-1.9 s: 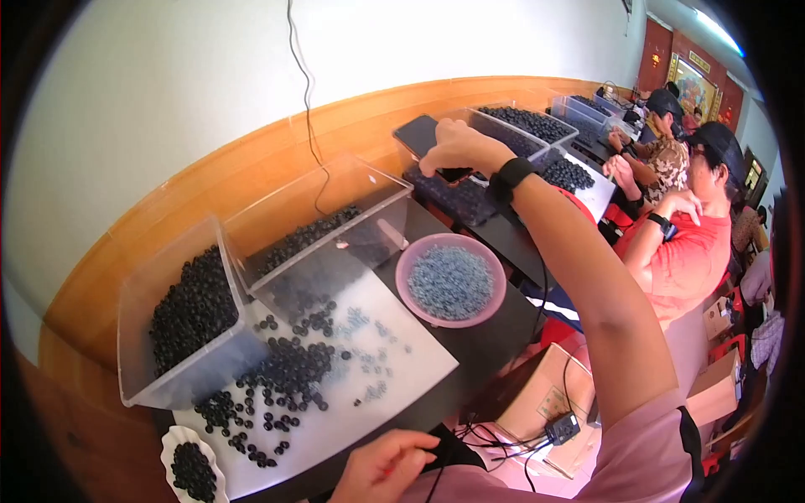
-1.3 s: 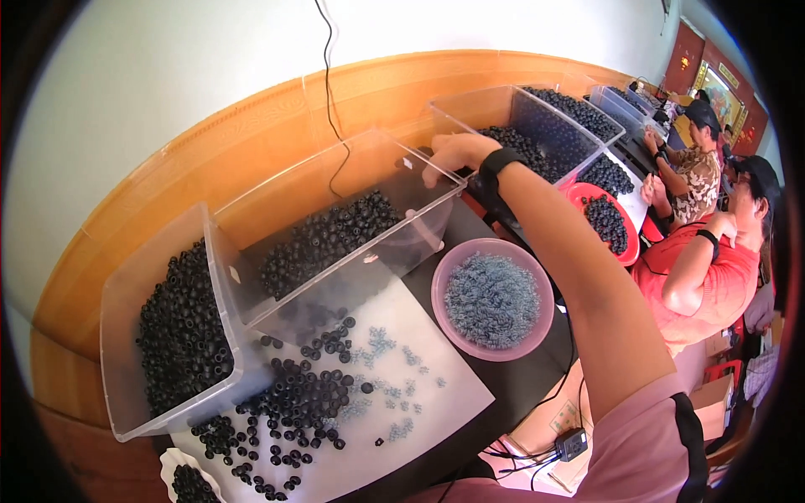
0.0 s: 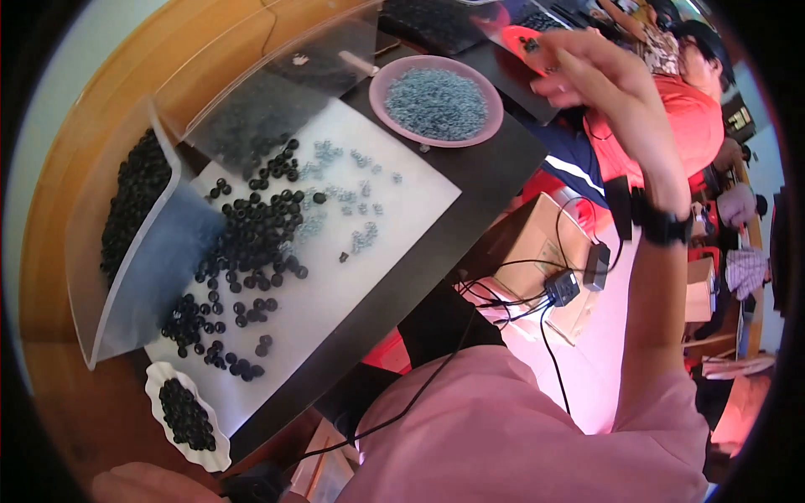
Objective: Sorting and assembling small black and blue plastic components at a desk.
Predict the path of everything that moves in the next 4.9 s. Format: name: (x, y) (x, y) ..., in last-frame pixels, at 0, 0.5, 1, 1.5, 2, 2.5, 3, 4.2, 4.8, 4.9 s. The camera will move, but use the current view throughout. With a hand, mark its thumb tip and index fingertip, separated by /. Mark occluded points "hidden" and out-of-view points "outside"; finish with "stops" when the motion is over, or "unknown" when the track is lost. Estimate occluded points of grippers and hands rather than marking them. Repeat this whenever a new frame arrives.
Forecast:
brown cardboard box: (535, 262) (535, 262) (535, 262) (531, 265) (532, 262) (538, 274) (537, 285) (532, 290) (529, 287) (536, 305)
right hand: (566, 52)/(537, 39) (663, 185)/(627, 104) (580, 218)/(577, 223) (551, 223)/(570, 211) (542, 227)/(558, 217) (542, 235)/(553, 224) (566, 254)/(578, 255) (534, 237)/(551, 224) (544, 256)/(555, 239) (558, 266)/(568, 255)

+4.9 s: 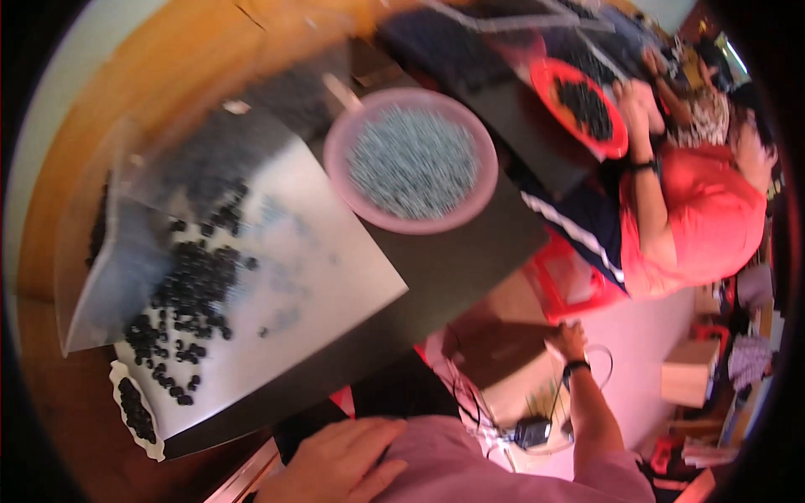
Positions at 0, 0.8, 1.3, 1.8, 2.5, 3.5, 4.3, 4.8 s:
brown cardboard box: (513, 375) (508, 372) (492, 402) stops
right hand: (548, 337)/(562, 325) (526, 333)/(542, 311) (422, 500)/(407, 469) outside unknown

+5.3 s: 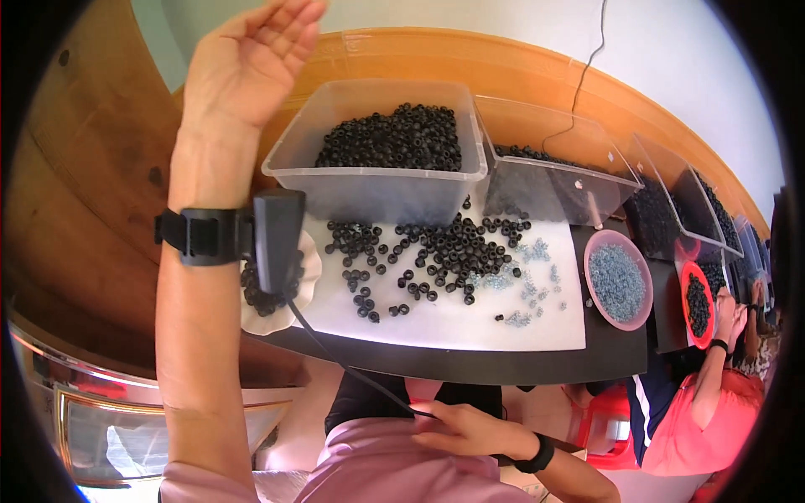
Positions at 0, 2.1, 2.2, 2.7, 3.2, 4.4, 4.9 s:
handful of black plastic caps: hidden hidden hidden hidden (385, 140) (497, 194) (478, 243)
left hand: (261, 13)/(285, 6) (215, 19)/(237, 7) (273, 16)/(291, 19) (388, 138)/(388, 129) (395, 150)/(399, 129) (488, 224)/(498, 213) (466, 248)/(483, 243)
right hand: (420, 442)/(411, 403) (588, 473)/(584, 449) (560, 498)/(546, 477) (511, 451)/(489, 427) (510, 429)/(494, 404) (519, 468)/(505, 442) (523, 471)/(506, 446)

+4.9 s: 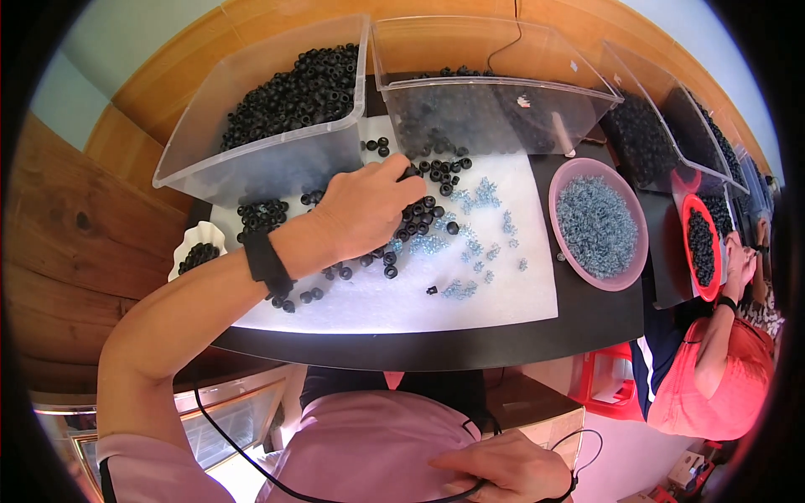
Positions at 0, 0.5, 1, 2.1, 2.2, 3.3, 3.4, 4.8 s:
handful of black plastic caps: hidden hidden hidden (324, 111) (323, 107) (340, 225) (338, 244) hidden
left hand: (391, 207)/(412, 197) (383, 214)/(410, 184) (252, 59)/(250, 65) (330, 133)/(338, 105) (328, 126)/(334, 107) (334, 210)/(343, 202) (335, 231)/(344, 224) (280, 58)/(278, 71)
right hand: (460, 489)/(438, 461) (452, 495)/(432, 466) (426, 502)/(403, 468) (411, 444)/(395, 408) (411, 447)/(396, 411) (422, 482)/(405, 446) (422, 483)/(405, 447) (407, 465)/(396, 441)

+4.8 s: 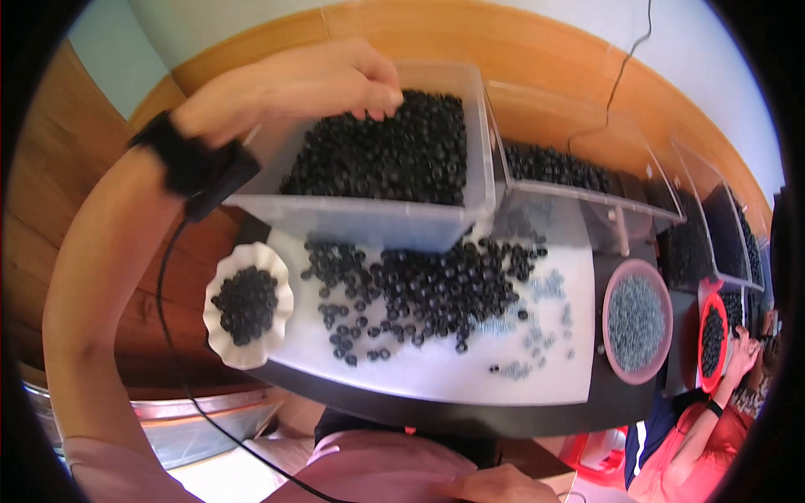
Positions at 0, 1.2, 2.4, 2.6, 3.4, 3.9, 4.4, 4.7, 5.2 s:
handful of black plastic caps: hidden (385, 165) (402, 134) (424, 262) (411, 278) hidden hidden hidden hidden
left hand: (401, 106)/(390, 116) (408, 196)/(422, 171) (430, 159)/(426, 161) (431, 289)/(436, 278) (412, 289)/(437, 274) (407, 288)/(433, 274) (392, 154)/(384, 154) (417, 138)/(424, 117) (406, 162)/(413, 145)
right hand: outside/(439, 495) (441, 488)/(432, 469) outside/(436, 488) outside/(435, 489) outside/(432, 493) outside/(424, 491) (439, 501)/(429, 476) (441, 493)/(430, 470) (451, 483)/(441, 458)

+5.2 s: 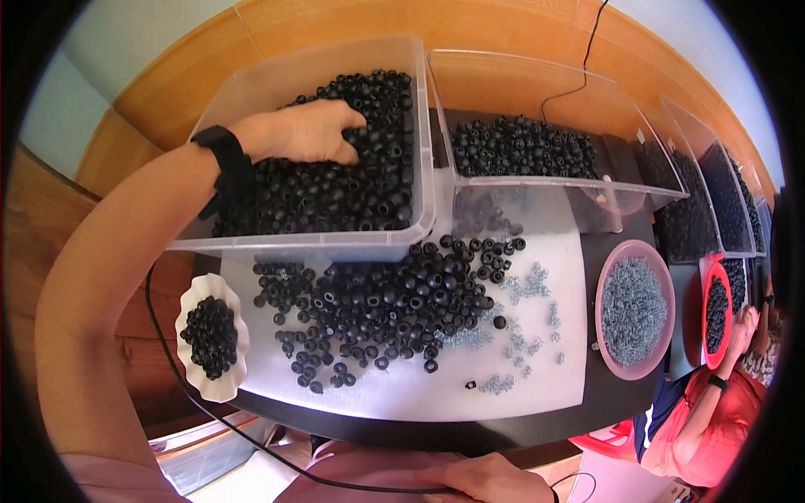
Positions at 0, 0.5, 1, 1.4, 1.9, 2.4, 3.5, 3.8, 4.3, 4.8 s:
handful of black plastic caps: (350, 136) (330, 108) (387, 291) (394, 283) (393, 301) hidden hidden hidden hidden hidden
left hand: (355, 155)/(363, 134) (353, 148)/(355, 146) (392, 306)/(407, 295) (390, 301)/(414, 287) (389, 305)/(410, 290) (376, 373)/(399, 363) (355, 461)/(356, 454) (361, 468)/(362, 461) (416, 485)/(425, 480) (443, 448)/(452, 439)
right hand: outside/(425, 480) outside/(424, 499) outside/(425, 500) outside/(419, 498) outside outside/(400, 493) (595, 434)/(594, 411) (656, 354)/(648, 349) (639, 325)/(666, 277) (538, 399)/(564, 352)

